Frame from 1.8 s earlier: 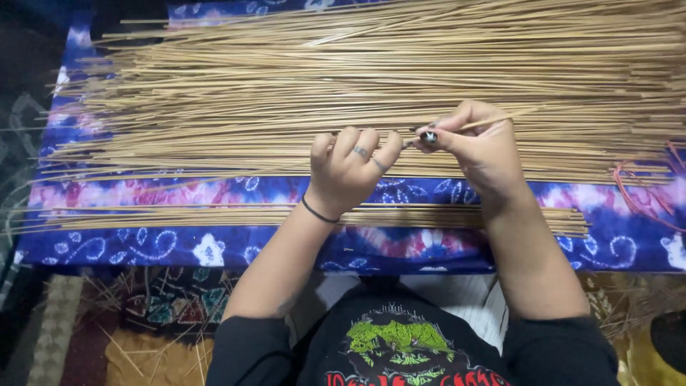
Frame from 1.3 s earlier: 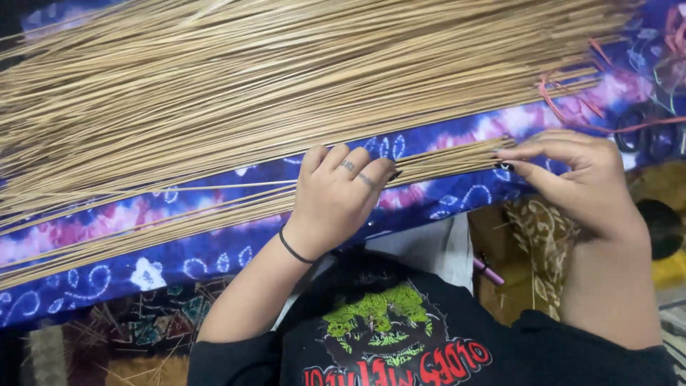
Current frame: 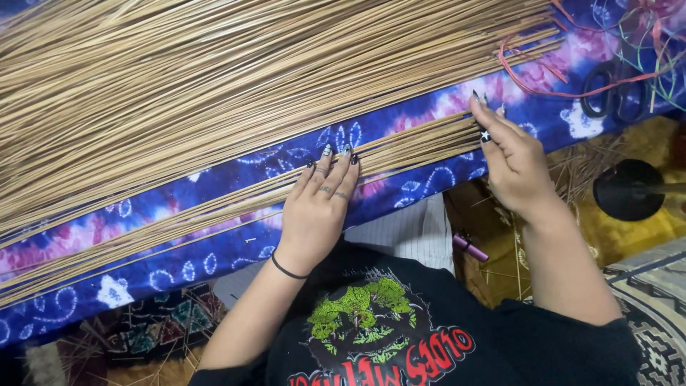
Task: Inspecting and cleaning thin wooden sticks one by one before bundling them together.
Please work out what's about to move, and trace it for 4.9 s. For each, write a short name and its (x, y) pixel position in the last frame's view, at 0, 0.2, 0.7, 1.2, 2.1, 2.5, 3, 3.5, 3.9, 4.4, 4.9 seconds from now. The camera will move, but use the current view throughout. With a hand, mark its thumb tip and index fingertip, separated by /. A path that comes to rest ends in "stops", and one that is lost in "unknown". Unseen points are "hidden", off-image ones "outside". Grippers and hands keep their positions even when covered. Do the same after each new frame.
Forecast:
small bundle of wooden sticks: (236, 206) (235, 205) (234, 205) (234, 205) (226, 208) (224, 207) (210, 213) (185, 220) (193, 222) stops
thin wooden stick: hidden hidden hidden hidden hidden hidden hidden hidden hidden (63, 181) outside
left hand: (343, 186)/(355, 165) (345, 176)/(355, 163) (355, 179)/(354, 169) (363, 173)/(362, 167) (356, 183)/(351, 165) (321, 180)/(319, 179) (277, 204)/(276, 195) (205, 231)/(203, 223) (208, 193)/(210, 176) (237, 111)/(233, 102) (203, 102)/(196, 71)
right hand: (487, 137)/(473, 107) (479, 139)/(471, 107) (493, 126)/(485, 82) (500, 117)/(476, 79) (426, 148)/(416, 121) (402, 157)/(392, 155) (326, 192)/(315, 184) (254, 213)/(249, 207) (236, 104)/(225, 92) (264, 83)/(256, 75) (222, 82)/(214, 81)

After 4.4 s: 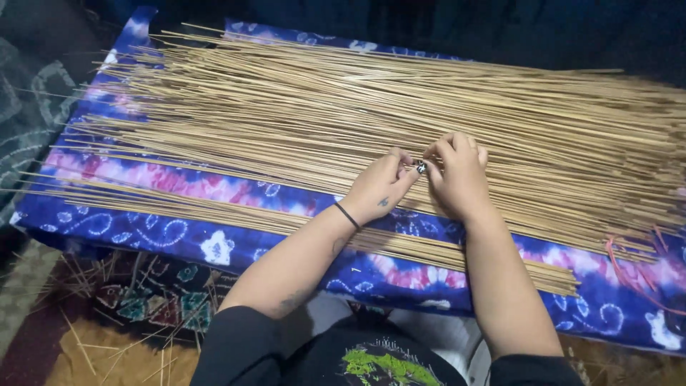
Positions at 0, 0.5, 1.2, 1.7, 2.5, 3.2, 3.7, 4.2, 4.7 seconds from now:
thin wooden stick: (257, 147) (224, 127) (252, 112) (245, 136) (308, 133) (290, 129) (292, 126) (290, 131) (280, 120)
left hand: (418, 173)/(409, 165) (422, 158)/(434, 139) (384, 127)/(388, 136) (414, 151)/(415, 153) (391, 136)/(388, 144) (402, 143)/(391, 140) (391, 136)/(382, 139) (413, 151)/(405, 150) (400, 142)/(389, 142)
right hand: (428, 165)/(429, 158) (436, 153)/(432, 150) (420, 166)/(434, 135) (453, 153)/(457, 159) (457, 151)/(462, 149) (449, 154)/(459, 159) (457, 152)/(464, 154) (442, 154)/(446, 155) (457, 151)/(447, 151)

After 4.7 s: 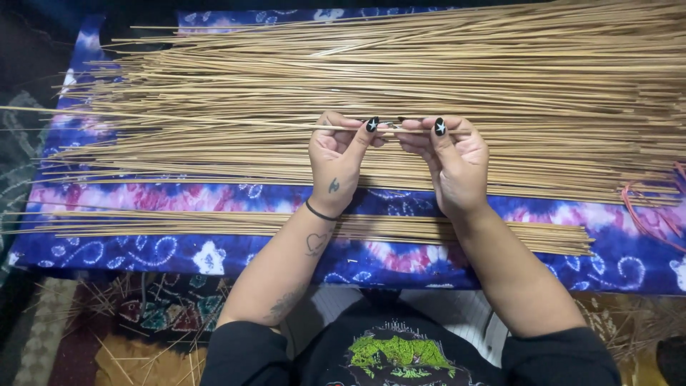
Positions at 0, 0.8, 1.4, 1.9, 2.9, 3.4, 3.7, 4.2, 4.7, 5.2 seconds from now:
thin wooden stick: (236, 122) (237, 126) (244, 141) (270, 129) (316, 124) (320, 127) (324, 126) (327, 133) (342, 140) (363, 151)
left hand: (372, 123)/(360, 125) (343, 115)/(345, 119) (370, 127)/(384, 131) (354, 120)/(367, 130) (331, 115)/(352, 123) (327, 115)/(351, 127) (323, 114)/(348, 126) (375, 125)/(386, 149) (378, 131)/(391, 153) (320, 140)/(328, 149)
right hand: (438, 122)/(428, 123) (469, 115)/(454, 113) (431, 125)/(443, 128) (442, 121)/(454, 126) (462, 116)/(467, 119) (455, 121)/(461, 121) (459, 118)/(461, 119) (434, 126)/(442, 126) (438, 125)/(446, 129) (476, 147)/(479, 151)

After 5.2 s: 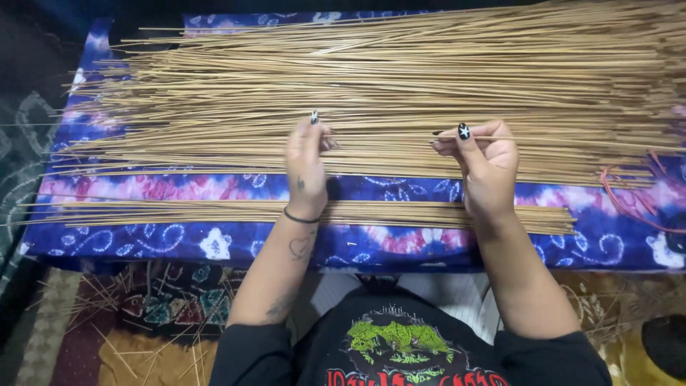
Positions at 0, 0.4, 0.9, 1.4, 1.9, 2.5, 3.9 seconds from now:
small bundle of wooden sticks: (295, 212) (295, 212) (295, 212) (295, 212) (295, 212) (324, 212) (302, 216)
thin wooden stick: (359, 135) (373, 191) (375, 216) (377, 224) (348, 226) (334, 225) (300, 236)
left hand: (320, 125)/(327, 134) (372, 205)/(372, 188) (375, 223)/(370, 225) (400, 233)/(391, 225) (423, 231)/(423, 228) (426, 219)/(422, 214) (427, 236)/(428, 217)
right hand: (462, 128)/(465, 132) (414, 198)/(408, 196) (502, 222)/(497, 221) (476, 222)/(477, 222) (478, 226)/(478, 224) (553, 221)/(579, 200) (483, 125)/(481, 130)

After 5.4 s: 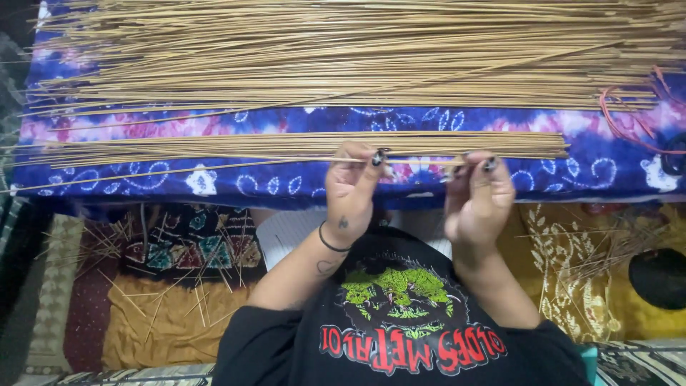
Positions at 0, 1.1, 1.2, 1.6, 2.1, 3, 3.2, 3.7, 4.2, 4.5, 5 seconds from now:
thin wooden stick: (279, 157) (356, 160) (366, 155) (378, 151) (398, 163) (410, 169) (411, 160) (399, 168) (358, 150) (326, 142) (314, 139)
left hand: (380, 158)/(377, 157) (382, 156)/(394, 159) (331, 145)/(344, 147) (291, 147)/(304, 142) (369, 156)/(382, 158) (397, 171)/(392, 169) (364, 163)/(360, 152) (403, 184)/(408, 155) (372, 146)/(378, 139) (387, 137)/(400, 135) (409, 143)/(414, 136)
right hand: (490, 165)/(472, 162) (436, 157)/(426, 164) (484, 149)/(478, 152) (506, 144)/(490, 148) (457, 151)/(444, 161) (429, 162)/(424, 170) (491, 154)/(489, 161) (444, 162)/(443, 170) (524, 141)/(518, 146) (533, 136)/(528, 139) (547, 136)/(572, 119)

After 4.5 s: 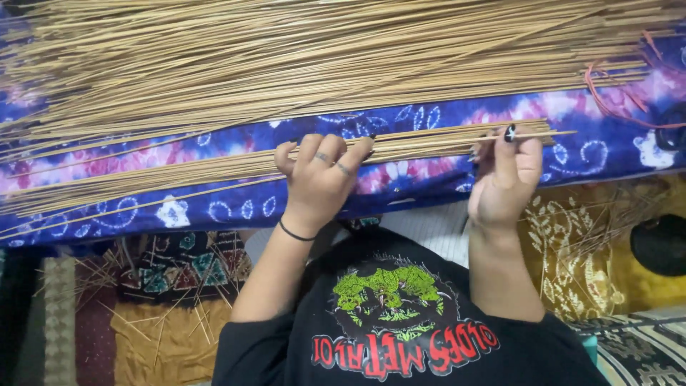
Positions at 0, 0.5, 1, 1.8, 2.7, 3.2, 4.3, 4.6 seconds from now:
thin wooden stick: (322, 102) (322, 102) (322, 102) (264, 97) (204, 235) (234, 177) (321, 173) (337, 170)
left hand: (354, 152)/(367, 149) (381, 151)/(385, 144) (385, 161)/(396, 142) (365, 172)/(361, 142) (355, 181)/(358, 181) (269, 174)/(288, 172) (337, 174)/(354, 178) (335, 175)/(354, 179)
right hand: (510, 133)/(506, 135) (527, 128)/(552, 109) (533, 129)/(537, 127) (513, 25)/(511, 22) (389, 167)/(384, 161) (477, 144)/(458, 151) (410, 155)/(397, 168) (405, 159)/(393, 171)

